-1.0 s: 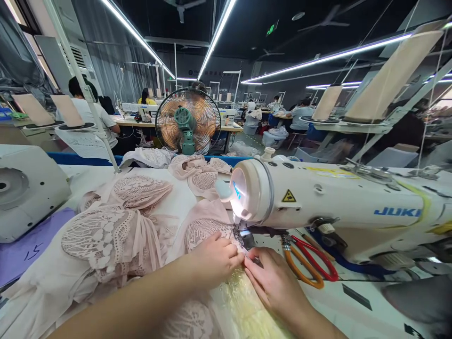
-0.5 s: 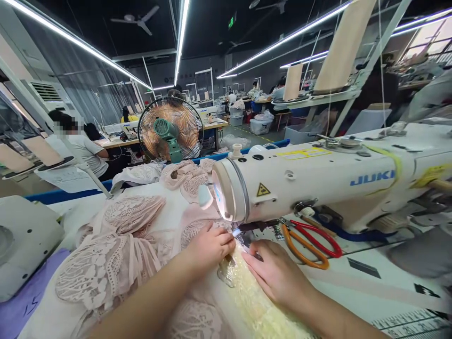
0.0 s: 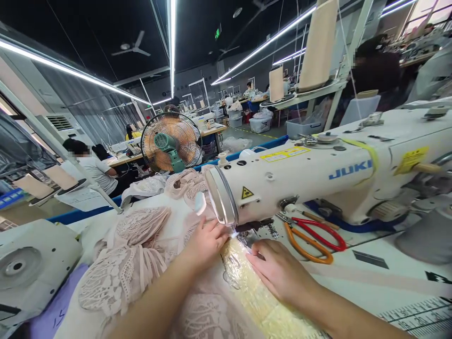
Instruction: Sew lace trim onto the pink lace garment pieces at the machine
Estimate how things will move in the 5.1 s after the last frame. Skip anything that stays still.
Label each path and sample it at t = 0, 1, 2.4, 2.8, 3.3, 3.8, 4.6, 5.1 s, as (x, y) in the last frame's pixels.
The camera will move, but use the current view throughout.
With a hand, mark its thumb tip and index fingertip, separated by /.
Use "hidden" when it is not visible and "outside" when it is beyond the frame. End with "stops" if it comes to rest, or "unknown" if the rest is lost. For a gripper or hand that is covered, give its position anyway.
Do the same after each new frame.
pink lace bra piece: (206, 273) (213, 274) (223, 266) (224, 261) (220, 253) (215, 243) (217, 235) (216, 231)
left hand: (224, 240)/(229, 240) (224, 257)/(227, 242) (226, 243)/(233, 239) (221, 244)/(225, 245) (235, 321)/(226, 256) (215, 276)/(218, 236) (206, 248)/(212, 221) (204, 235)/(207, 218)
right hand: (260, 263)/(252, 264) (250, 297)/(268, 322) unknown

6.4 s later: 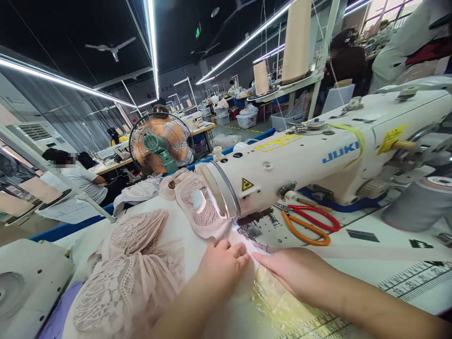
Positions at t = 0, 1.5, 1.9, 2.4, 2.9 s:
pink lace bra piece: (208, 215) (200, 209) (195, 203) (189, 190) (182, 178)
left hand: (233, 283)/(247, 259) (233, 254)/(238, 242) (225, 244)/(226, 234) unknown

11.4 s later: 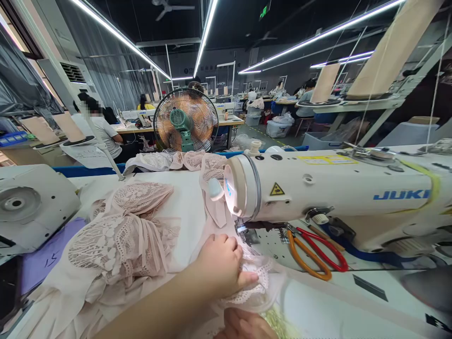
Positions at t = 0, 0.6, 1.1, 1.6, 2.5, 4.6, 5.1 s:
pink lace bra piece: (237, 282) (226, 277) (213, 263) (211, 263) (204, 261) (207, 255) (216, 262)
left hand: (261, 279)/(241, 254) (247, 270)/(233, 237) (230, 302)/(241, 290) (246, 306)/(244, 285) (228, 252)/(238, 247) (209, 223)/(218, 222) (222, 264)/(228, 244)

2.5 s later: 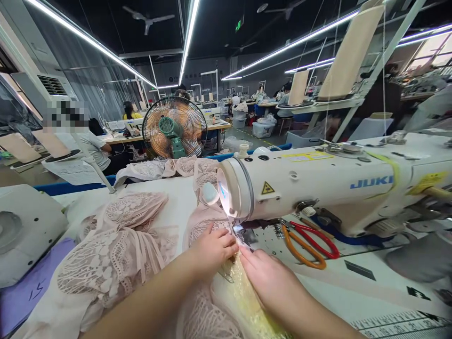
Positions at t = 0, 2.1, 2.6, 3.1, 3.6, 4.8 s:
pink lace bra piece: (206, 268) (208, 262) (218, 268) (219, 263) (219, 261) (217, 259)
left hand: (229, 256)/(238, 249) (207, 228)/(216, 227) (224, 269)/(228, 248) (240, 267)/(230, 264) (247, 271)/(234, 254) (256, 281)/(239, 257)
right hand: (261, 280)/(239, 255) (241, 308)/(237, 319) (267, 289)/(251, 267) (269, 289)/(249, 265) (267, 286)/(247, 261) (263, 287)/(243, 264)

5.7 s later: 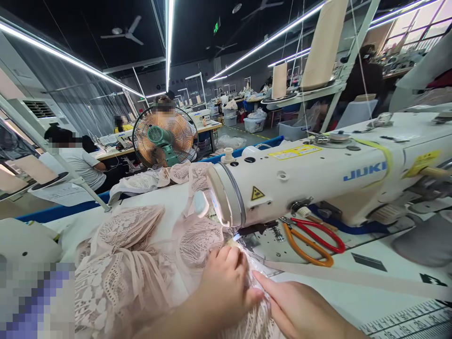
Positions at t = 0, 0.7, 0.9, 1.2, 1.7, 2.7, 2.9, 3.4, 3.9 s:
pink lace bra piece: (219, 271) (219, 269) (219, 269) (218, 270) (218, 266) (220, 262) (220, 261) (219, 257) (218, 246)
left hand: (262, 294)/(246, 264) (266, 296)/(252, 260) (267, 298)/(250, 260) (263, 296)/(249, 270) (257, 283)/(248, 255) (259, 294)/(241, 266) (270, 333)/(240, 258) (240, 315)/(227, 251) (212, 279)/(212, 236)
right hand: (276, 302)/(252, 273) (273, 302)/(251, 273) (271, 300)/(250, 271) (271, 296)/(250, 269) (269, 282)/(248, 261) (269, 283)/(253, 273) (272, 285)/(257, 278) (269, 279)/(258, 281) (263, 273)/(248, 263)

